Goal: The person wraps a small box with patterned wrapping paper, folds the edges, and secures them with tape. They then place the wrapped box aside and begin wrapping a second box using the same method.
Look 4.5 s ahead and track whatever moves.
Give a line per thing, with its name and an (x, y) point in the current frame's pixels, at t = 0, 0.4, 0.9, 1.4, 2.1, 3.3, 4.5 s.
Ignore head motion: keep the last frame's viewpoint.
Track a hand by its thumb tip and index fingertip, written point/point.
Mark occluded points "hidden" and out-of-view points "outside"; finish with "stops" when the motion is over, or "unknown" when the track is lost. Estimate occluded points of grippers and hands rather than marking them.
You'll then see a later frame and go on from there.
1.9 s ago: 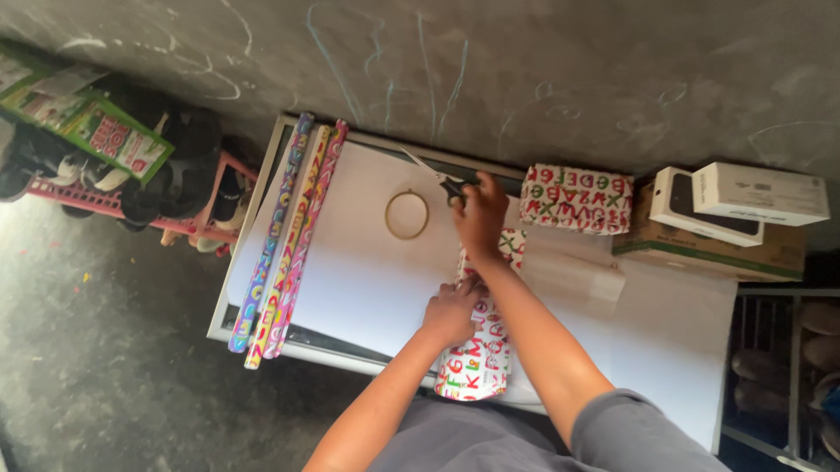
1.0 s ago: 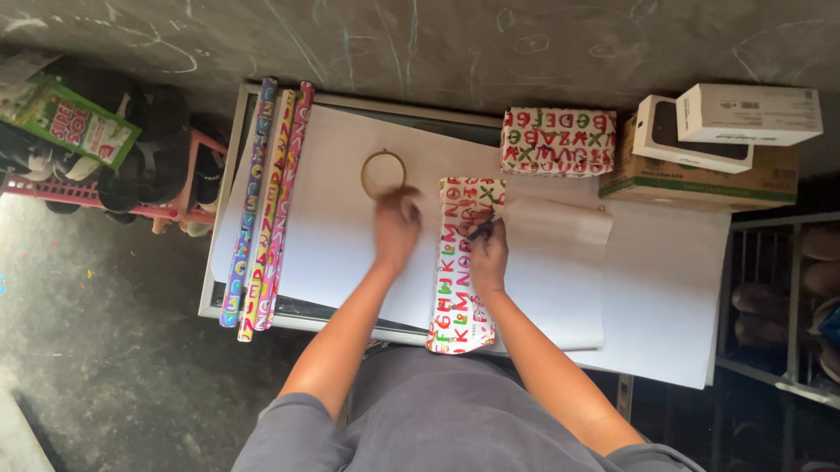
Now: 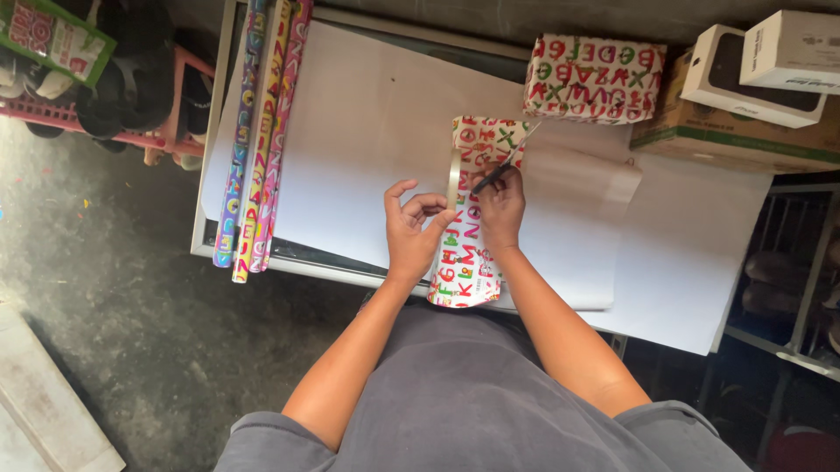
grey-handled scissors: (501, 168) (501, 166) (492, 168) (489, 168) (482, 165) (479, 154) (476, 154)
roll of clear tape: (454, 180) (458, 183) (460, 194) (439, 193) (457, 189) (465, 201) (461, 201)
alphabet-print wrapping paper sheet: (475, 218) (477, 221) (476, 224) (474, 226) (476, 228) (479, 235) (477, 236)
left hand: (452, 214)/(418, 183) (457, 222)/(450, 190) (460, 219)/(458, 228) (419, 187)/(429, 191) (444, 208)/(455, 197) (468, 226)/(472, 190) (458, 217)/(471, 193)

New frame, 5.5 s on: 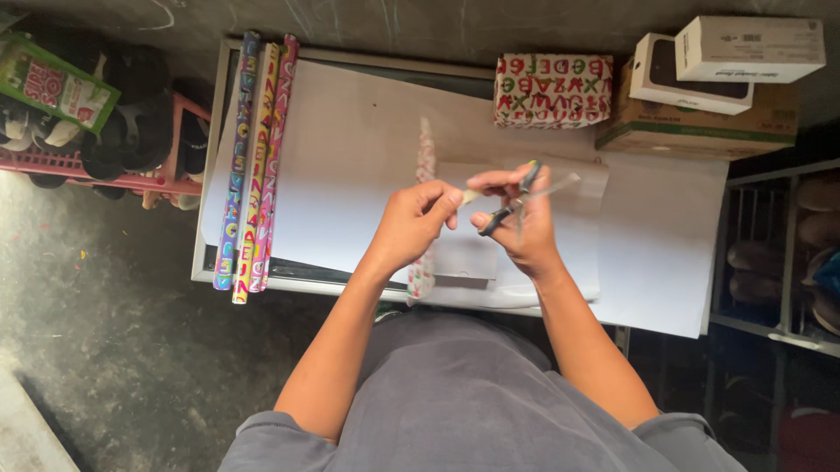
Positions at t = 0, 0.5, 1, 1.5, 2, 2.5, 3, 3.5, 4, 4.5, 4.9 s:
grey-handled scissors: (520, 201) (579, 230) (541, 248) (523, 244) (522, 240) (529, 230) (535, 243) (586, 271) (563, 307) (558, 300) (554, 299)
roll of clear tape: (465, 199) (484, 227) (480, 241) (475, 250) (471, 253) (470, 254) (478, 243) (477, 268) (485, 273) (485, 268) (482, 265)
left hand: (457, 195)/(459, 208) (486, 221)/(491, 209) (493, 225)/(493, 216) (494, 225)/(489, 220) (487, 221)/(481, 217) (485, 219)/(483, 218) (488, 228)/(484, 210) (498, 247)/(475, 236) (506, 259)/(475, 255) (505, 260)/(478, 257) (498, 250)/(471, 251)
right hand: (473, 219)/(510, 181) (515, 229)/(565, 196) (506, 244)/(556, 206) (498, 251)/(540, 207) (490, 246)/(541, 211) (492, 242)/(543, 204) (500, 244)/(562, 212) (514, 267)/(573, 212) (509, 281)/(563, 242) (510, 270)/(558, 235) (502, 269)/(562, 235)

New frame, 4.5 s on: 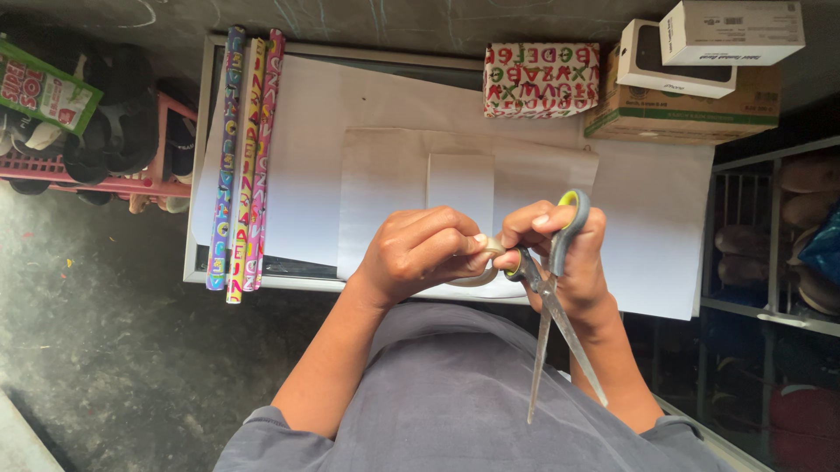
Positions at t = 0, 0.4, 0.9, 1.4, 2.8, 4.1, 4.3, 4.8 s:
grey-handled scissors: (546, 288) (543, 287) (558, 262) (524, 261) (519, 186) (493, 164) (492, 177) (514, 229)
roll of clear tape: (472, 260) (469, 256) (468, 254) (456, 257) (460, 269) (454, 270) (446, 262) (417, 252)
left hand: (492, 251)/(465, 248) (485, 241)/(457, 242) (484, 244)/(460, 237) (480, 236)/(464, 225) (483, 231)/(464, 191) (476, 253)/(486, 211) (464, 247)/(471, 201) (436, 233)/(441, 188)
right hand: (497, 260)/(544, 224) (490, 260)/(548, 223) (513, 246)/(560, 212) (498, 231)/(540, 215) (498, 202)/(528, 174) (489, 192)/(508, 156) (494, 216)/(508, 167) (552, 254)/(551, 255)

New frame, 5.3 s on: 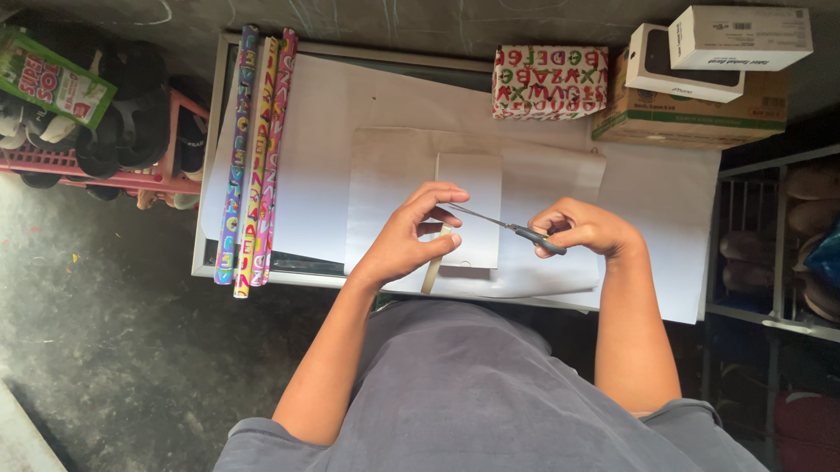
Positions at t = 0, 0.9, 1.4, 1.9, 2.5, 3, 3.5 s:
grey-handled scissors: (514, 228) (515, 227) (517, 227) (506, 199) (443, 231) (455, 198) (424, 138)
roll of clear tape: (436, 261) (436, 262) (432, 280) (410, 290) (407, 279) (406, 238) (404, 163)
left hand: (457, 242)/(467, 200) (456, 250)/(471, 207) (455, 245)/(467, 203) (400, 293)/(415, 227) (397, 268)/(407, 208) (366, 219)/(380, 156) (319, 166)/(310, 114)
right hand: (545, 253)/(554, 252) (550, 251)/(555, 250) (551, 247)/(554, 249) (500, 227)/(497, 233) (436, 248)/(430, 244) (441, 233)/(428, 220) (439, 166)/(427, 156)

